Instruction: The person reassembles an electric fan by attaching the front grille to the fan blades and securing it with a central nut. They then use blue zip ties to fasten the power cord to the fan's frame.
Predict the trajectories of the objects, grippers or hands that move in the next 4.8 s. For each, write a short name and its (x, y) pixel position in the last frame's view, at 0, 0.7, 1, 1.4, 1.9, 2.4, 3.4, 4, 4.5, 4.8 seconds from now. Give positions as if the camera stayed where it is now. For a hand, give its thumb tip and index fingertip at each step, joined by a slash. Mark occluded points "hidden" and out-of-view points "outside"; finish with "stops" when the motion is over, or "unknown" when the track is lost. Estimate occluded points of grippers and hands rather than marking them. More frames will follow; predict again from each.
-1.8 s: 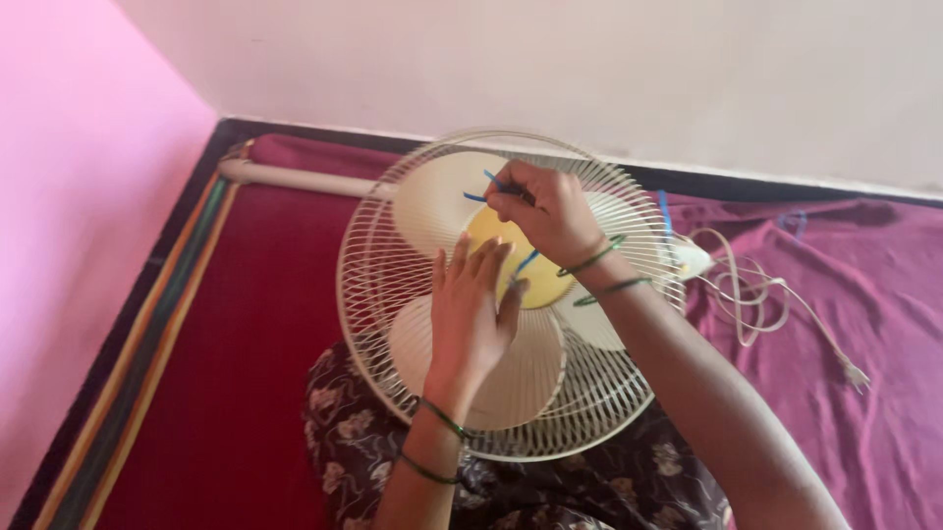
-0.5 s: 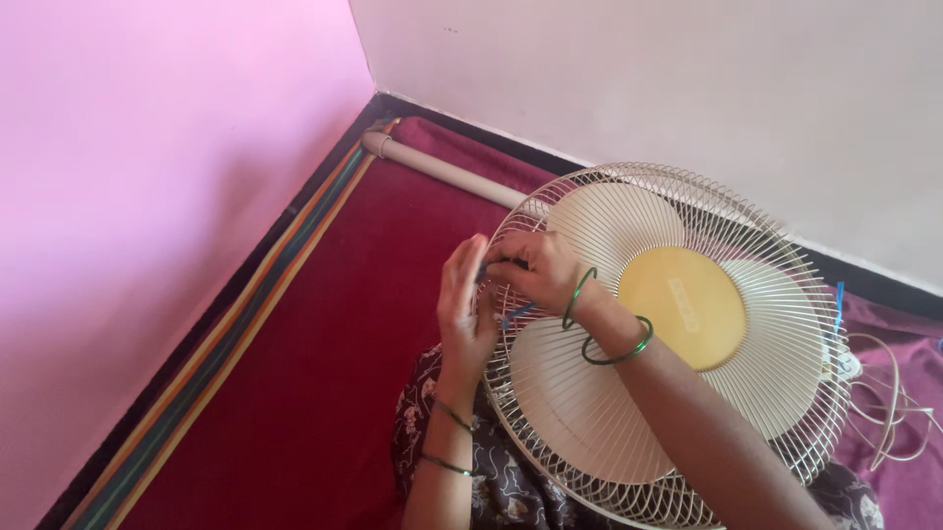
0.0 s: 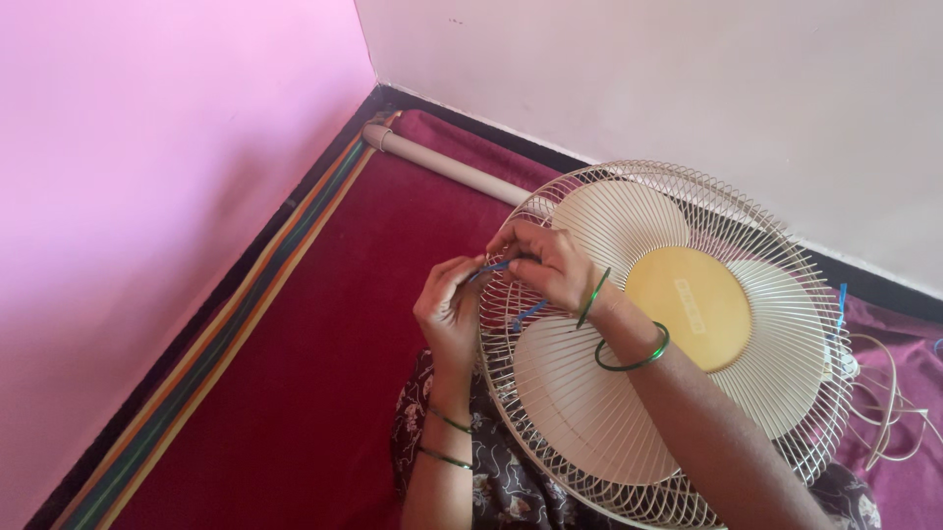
blue tie strip: (502, 266) (505, 266) (512, 262) (499, 263) (500, 259) (500, 260) (496, 265) (503, 271) (498, 272) (526, 313)
left hand: (484, 272)/(479, 254) (486, 270)/(489, 259) (476, 264)/(475, 252) (478, 264)/(475, 252) (475, 264)/(475, 250) (486, 261)/(487, 250) (487, 266)/(482, 253) (489, 286)/(491, 273) stops
right hand: (521, 267)/(497, 248) (514, 264)/(501, 261) (520, 249)/(493, 250) (509, 267)/(497, 259) (516, 261)/(503, 254) (502, 267)/(497, 259) (503, 264)/(504, 260) (513, 266)/(518, 256) (515, 274)/(504, 256) (512, 279)/(502, 262)

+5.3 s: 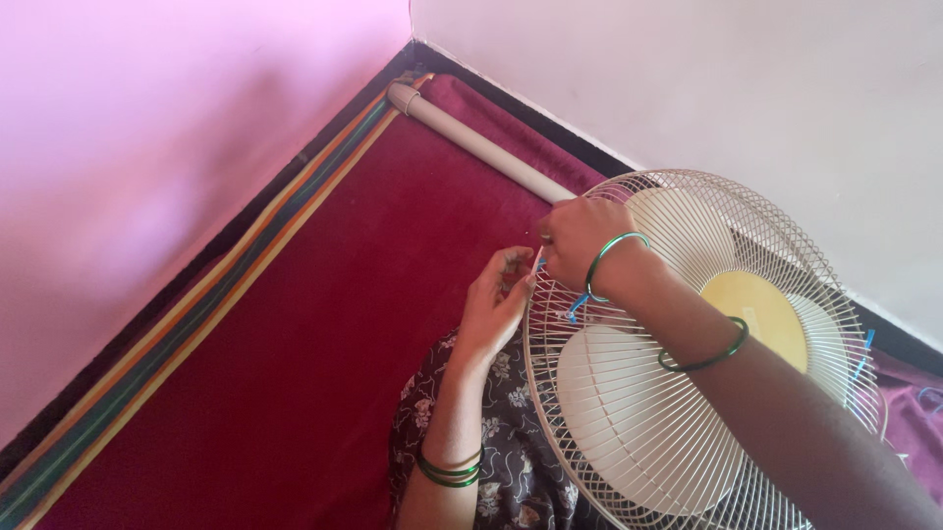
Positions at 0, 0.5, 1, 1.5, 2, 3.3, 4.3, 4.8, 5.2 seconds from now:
blue tie strip: (560, 280) (565, 316) (572, 303) (572, 254) (558, 246) (550, 259) stops
left hand: (534, 275)/(534, 255) (536, 275)/(530, 254) (531, 276)/(531, 250) (532, 274)/(532, 251) (530, 277)/(526, 236) (547, 291)/(521, 244) (552, 291)/(541, 249) (548, 290)/(534, 258) (552, 290)/(533, 252)
right hand: (551, 246)/(549, 241) (534, 264)/(551, 248) (553, 245)/(543, 245) (574, 246)/(561, 240) (559, 250)/(548, 243) (575, 257)/(557, 248) (568, 255)/(549, 248) (569, 254)/(554, 249) (561, 256)/(558, 251)

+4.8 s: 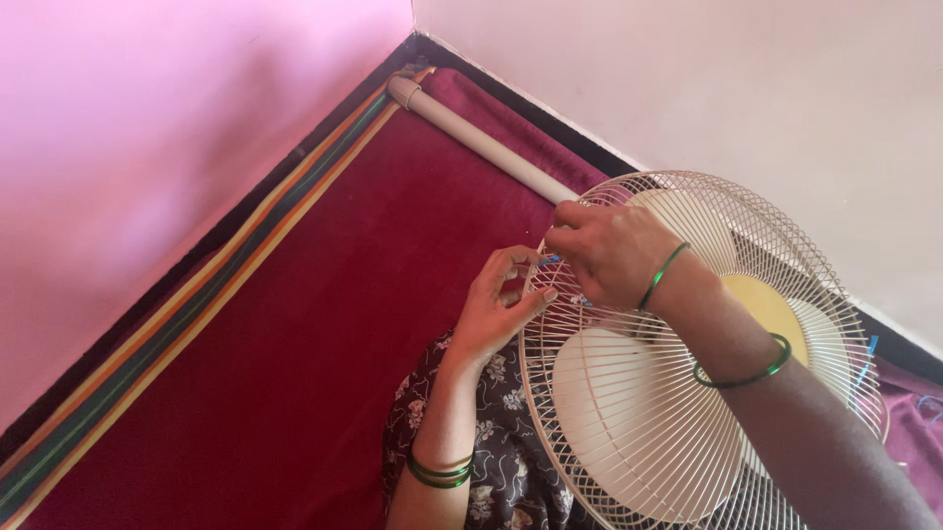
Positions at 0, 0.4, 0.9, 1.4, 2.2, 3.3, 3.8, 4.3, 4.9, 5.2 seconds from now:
blue tie strip: (553, 259) (552, 258) (552, 260) (551, 265) (555, 241) (540, 265) (545, 256) (544, 259) (551, 289) (541, 274)
white electric fan with wire grille: (757, 336) (758, 335) (757, 334) (759, 335) (751, 337) (749, 352) (749, 352) (750, 352) (745, 351) (742, 349)
left hand: (554, 294)/(541, 260) (558, 295)/(540, 254) (556, 294)/(536, 248) (557, 293)/(548, 259) (556, 293)/(531, 250) (531, 255)/(539, 251) (504, 250)/(509, 236) (574, 322)/(533, 264) (569, 324)/(527, 258) (572, 327)/(525, 258)
right hand: (578, 258)/(561, 252) (568, 259)/(566, 255) (581, 261)/(565, 258) (570, 261)/(566, 254) (561, 240)/(560, 235) (549, 255)/(505, 227) (553, 255)/(554, 249) (573, 280)/(561, 257) (555, 310)/(554, 272) (554, 266)/(554, 265)

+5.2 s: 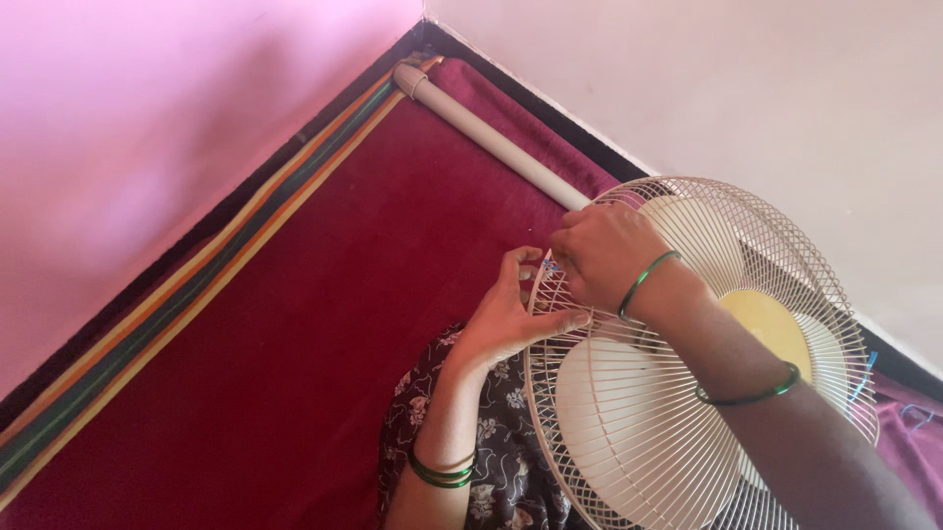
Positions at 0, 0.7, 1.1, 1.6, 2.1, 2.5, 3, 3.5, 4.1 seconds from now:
left hand: (584, 322)/(535, 250) (587, 322)/(537, 250) (586, 325)/(536, 249) (528, 268)/(545, 261) (538, 265)/(543, 262) (526, 267)/(528, 268) (536, 272)/(543, 262) (536, 269)/(539, 264) (539, 266)/(540, 269)
right hand: (567, 260)/(567, 259) (585, 264)/(561, 254) (560, 265)/(548, 255) (562, 256)/(555, 257) (561, 261)/(555, 261) stops

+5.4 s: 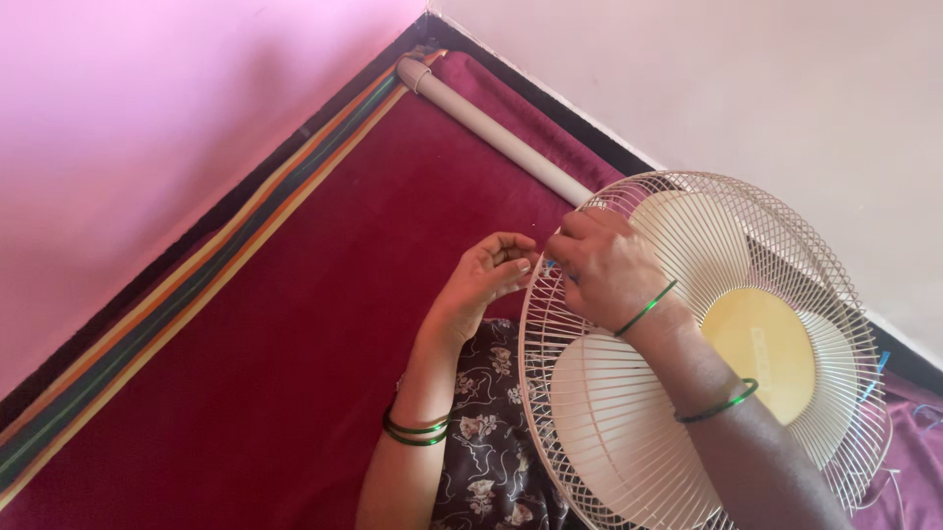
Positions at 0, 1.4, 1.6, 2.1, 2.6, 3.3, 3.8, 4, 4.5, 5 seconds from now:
blue tie strip: (554, 264) (551, 269) (565, 265) (550, 273) (549, 274) (550, 276) (540, 282) (541, 283) (541, 281) (539, 273)
left hand: (527, 260)/(531, 244) (528, 260)/(531, 254) (523, 268)/(530, 257) (530, 274)/(534, 263) (537, 271)/(543, 262) (534, 272)/(538, 268) (525, 276)/(532, 279) (526, 278)/(530, 289) (529, 276)/(529, 284) (531, 271)/(528, 275)
right hand: (568, 269)/(560, 260) (563, 257)/(548, 257) (567, 266)/(554, 262) (559, 266)/(547, 266) (562, 266)/(545, 267) (555, 268)/(549, 269) (544, 272)/(538, 271) (544, 274)/(539, 273) (545, 270)/(541, 271) (549, 272)/(528, 267)

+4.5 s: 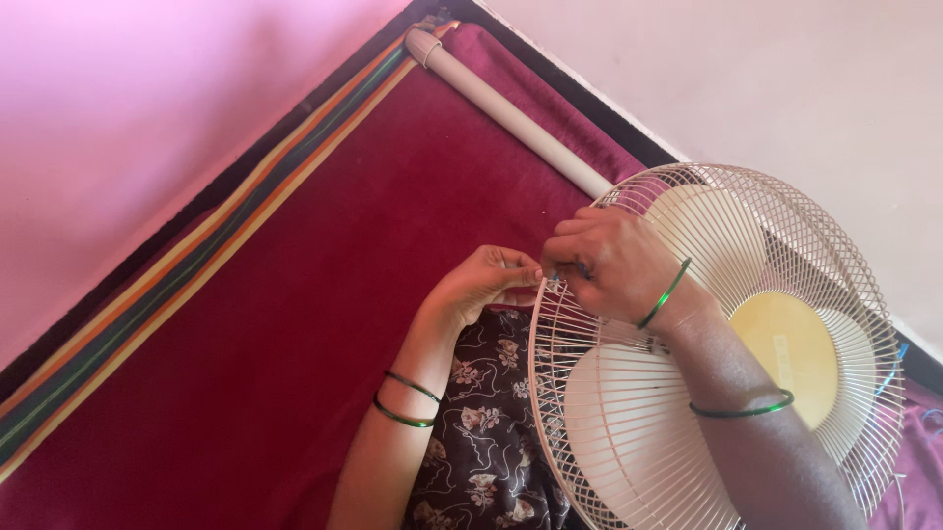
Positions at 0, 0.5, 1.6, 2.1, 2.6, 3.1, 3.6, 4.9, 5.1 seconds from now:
blue tie strip: (557, 277) (555, 268) (556, 263) (553, 257) (557, 261) (556, 247) (551, 246) (556, 251) (554, 253)
left hand: (542, 270)/(542, 277) (546, 265)/(542, 269) (523, 213)/(526, 217) (537, 220)/(534, 216) (557, 248)/(558, 230) (555, 243)/(559, 232) (555, 244)/(549, 238) (552, 264)/(547, 264) (552, 261)/(544, 264)
right hand: (564, 267)/(560, 268) (568, 269)/(546, 263) (575, 251)/(571, 241) (578, 240)/(561, 231) (579, 235)/(569, 227) (586, 238)/(564, 201) (569, 240)/(573, 226) (589, 241)/(542, 209) (569, 248)/(540, 231)

